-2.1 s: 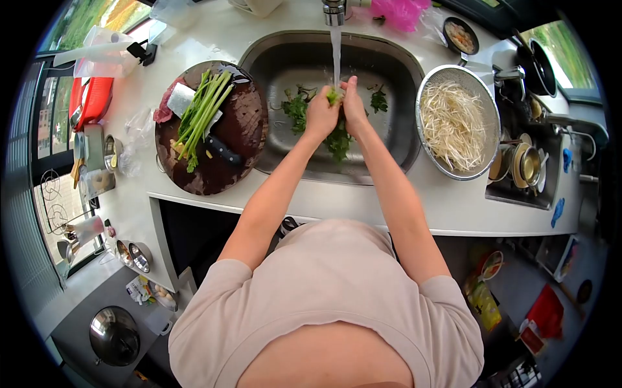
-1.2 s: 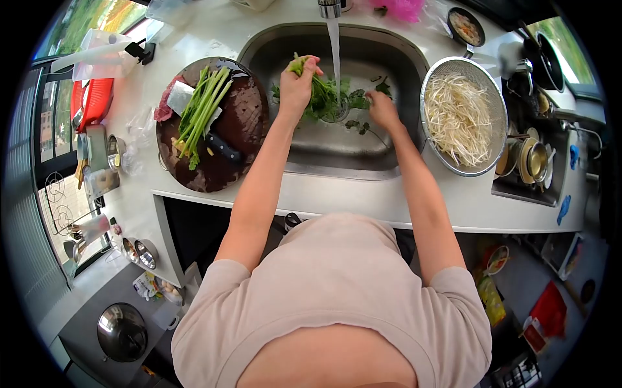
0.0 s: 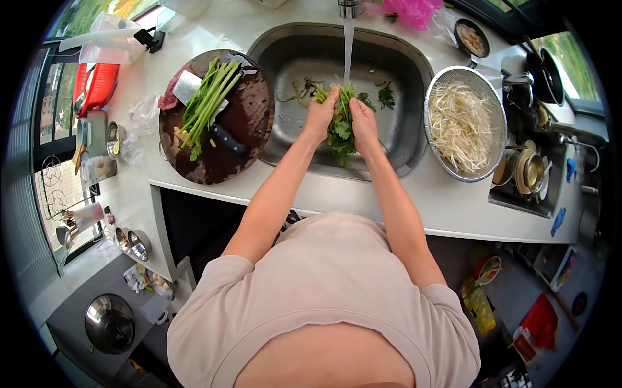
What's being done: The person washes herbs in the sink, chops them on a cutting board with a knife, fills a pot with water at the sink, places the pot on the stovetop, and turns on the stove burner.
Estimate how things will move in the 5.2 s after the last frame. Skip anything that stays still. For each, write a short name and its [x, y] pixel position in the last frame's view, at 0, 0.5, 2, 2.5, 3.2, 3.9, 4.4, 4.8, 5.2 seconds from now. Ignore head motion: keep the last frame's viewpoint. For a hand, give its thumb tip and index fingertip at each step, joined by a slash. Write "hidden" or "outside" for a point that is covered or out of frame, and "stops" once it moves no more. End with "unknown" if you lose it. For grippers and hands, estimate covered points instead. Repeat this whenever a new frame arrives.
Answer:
bunch of leafy cilantro: [341, 121] [347, 125] [345, 124] [342, 128] [342, 129] [332, 97] [337, 99] [337, 108] [327, 93]
left hand: [338, 90]/[341, 94] [344, 80]/[359, 93] [342, 96]/[344, 90] [347, 85]/[352, 86] [349, 83]/[352, 89] [317, 52]/[324, 58] [340, 56]/[340, 53] [340, 63]/[347, 71] [309, 52]/[316, 60]
right hand: [352, 100]/[340, 100] [350, 97]/[352, 91] [346, 102]/[341, 99] [347, 97]/[336, 100] [343, 99]/[332, 100] [360, 101]/[361, 105] [323, 95]/[324, 87] [332, 88]/[326, 91] [359, 119]/[360, 112]

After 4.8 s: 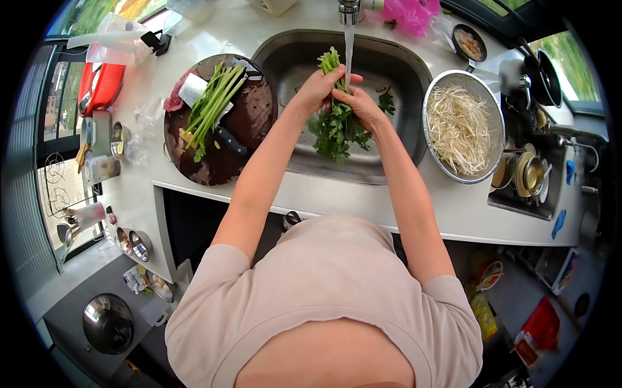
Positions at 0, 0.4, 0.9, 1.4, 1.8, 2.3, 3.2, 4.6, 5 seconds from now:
bunch of leafy cilantro: [338, 112] [329, 97] [338, 119] [339, 127] [350, 127] [330, 97] [338, 104] [303, 129] [223, 149]
left hand: [341, 68]/[348, 76] [312, 57]/[318, 66] [350, 85]/[347, 90] [335, 95]/[340, 100] [356, 77]/[365, 85] [334, 63]/[334, 64] [347, 80]/[350, 78] [292, 90]/[294, 87] [198, 131]/[203, 124]
right hand: [334, 92]/[328, 95] [360, 124]/[361, 117] [348, 95]/[342, 90] [348, 107]/[341, 107] [358, 104]/[349, 99] [348, 106]/[345, 106] [369, 55]/[372, 41] [324, 121]/[321, 75] [194, 107]/[194, 104]

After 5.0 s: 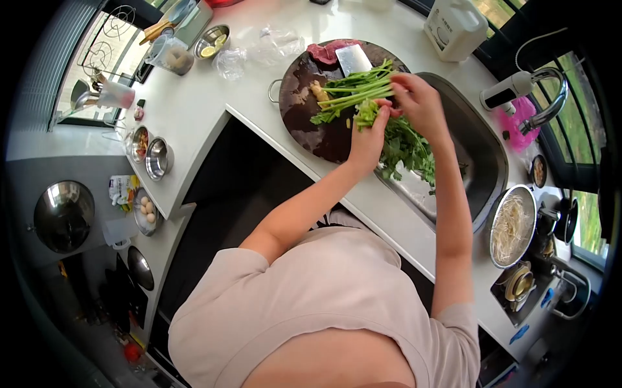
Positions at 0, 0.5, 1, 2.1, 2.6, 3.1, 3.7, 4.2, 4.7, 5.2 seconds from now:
bunch of leafy cilantro: [397, 141] [345, 107] [331, 36] [347, 72] [321, 34] [329, 47] [343, 43] [335, 49] [335, 89] [329, 95]
bunch of celery stalks: [352, 91] [352, 91] [352, 91] [349, 108] [323, 42] [335, 53] [352, 52] [345, 55] [343, 119] [349, 126]
black-handled cleaver: [355, 66] [355, 66] [355, 66] [368, 106] [368, 140] [406, 115] [328, 126] [425, 122] [435, 137] [413, 115]
piece of ginger: [319, 91] [310, 30] [412, 36] [412, 43] stops
left hand: [386, 108]/[390, 106] [325, 81]/[332, 81] [341, 14]/[345, 14] [393, 87]/[397, 70] [351, 3]/outside [368, 21]/outside [386, 20]/outside [379, 26]/outside [380, 114]/[398, 83] [384, 107]/[373, 83]
right hand: [396, 86]/[391, 82] [310, 39]/[321, 45] [407, 39]/[416, 41] [369, 130]/[377, 114] [386, 175]/[380, 162] [413, 137]/[411, 131] [347, 141]/[341, 137] [425, 150]/[420, 148] [432, 163]/[431, 155] [410, 153]/[417, 143]

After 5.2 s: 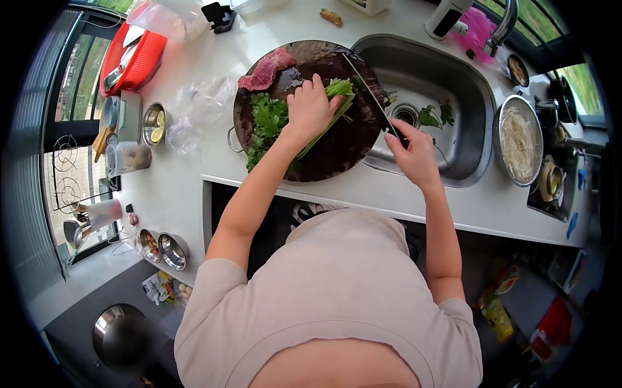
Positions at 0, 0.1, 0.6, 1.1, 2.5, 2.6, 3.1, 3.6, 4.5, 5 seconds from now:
bunch of leafy cilantro: [282, 120] [279, 118] [286, 115] [285, 113] [299, 110] stops
black-handled cleaver: [371, 95] [373, 91] [349, 103] [340, 95] [328, 111] [327, 111] [320, 106] [328, 99] [317, 112] [316, 105]
left hand: [340, 101]/[316, 83] [338, 102]/[316, 77] [335, 115]/[339, 99] [331, 108]/[333, 98] [311, 114]/[312, 105] [313, 116]/[313, 110] [304, 116]/[303, 106] [306, 120]/[308, 113] [307, 144]/[303, 118] [313, 145]/[299, 118]
right hand: [388, 138]/[390, 122] [395, 137]/[396, 119] [377, 146]/[379, 128] [373, 137]/[372, 118] [361, 149]/[362, 136] [359, 149]/[361, 135] [356, 145]/[356, 130] [350, 138]/[348, 127] [351, 150]/[352, 139] [340, 140]/[339, 131]

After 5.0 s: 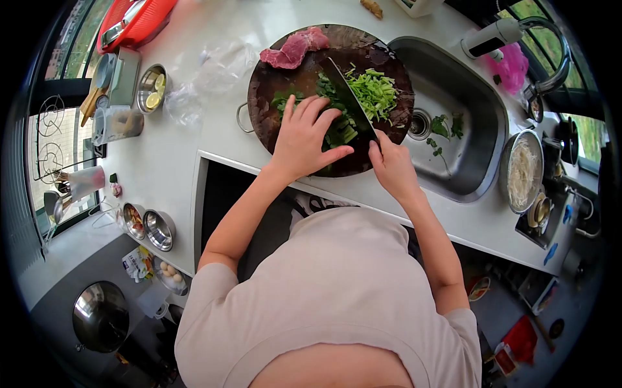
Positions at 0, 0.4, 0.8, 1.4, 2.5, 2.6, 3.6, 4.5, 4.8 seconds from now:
bunch of leafy cilantro: [338, 105] [339, 103] [323, 124] [334, 104] [338, 111] [337, 111] [334, 109] [331, 118] [327, 118]
black-handled cleaver: [352, 100] [334, 120] [342, 106] [325, 123] [333, 111] [323, 124] [308, 123] [314, 134] [305, 144]
left hand: [344, 144]/[336, 113] [326, 132]/[322, 116] [307, 112]/[301, 89] [319, 148]/[323, 128] [313, 153]/[318, 134] [317, 148]/[320, 130] [308, 144]/[312, 135] [299, 154]/[306, 144] [299, 155]/[305, 148]
right hand: [371, 143]/[371, 133] [361, 161]/[364, 154] [368, 148]/[368, 140] [361, 165]/[364, 158] [358, 155]/[357, 148] [363, 164]/[364, 155] [344, 158]/[349, 155] [353, 169]/[356, 163] [343, 174]/[349, 171]

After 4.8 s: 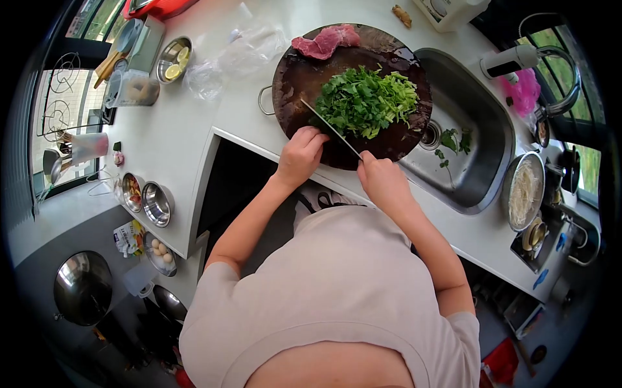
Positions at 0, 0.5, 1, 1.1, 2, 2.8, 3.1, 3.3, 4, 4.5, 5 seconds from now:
black-handled cleaver: [331, 129] [327, 134] [403, 119] [409, 130] [432, 157] [396, 63] [390, 104] [389, 109] hidden hidden hidden
left hand: [318, 143]/[326, 136] [314, 145]/[319, 142] [392, 165]/[397, 125] [384, 134]/[382, 97] [394, 144]/[393, 109] [337, 125]/[340, 123] [435, 188]/[442, 176] [392, 182]/[395, 149] [185, 309]/[173, 307] [191, 348]/[187, 348] [182, 356]/[181, 357]
right hand: [360, 166]/[366, 164] [361, 170]/[367, 169] [408, 149]/[406, 159] [413, 162]/[412, 172] [428, 194]/[446, 188] [416, 81]/[412, 69] [437, 90]/[435, 73] [477, 91]/[476, 76] [162, 280]/[158, 280] [173, 332]/[172, 335] [163, 338]/[163, 340]

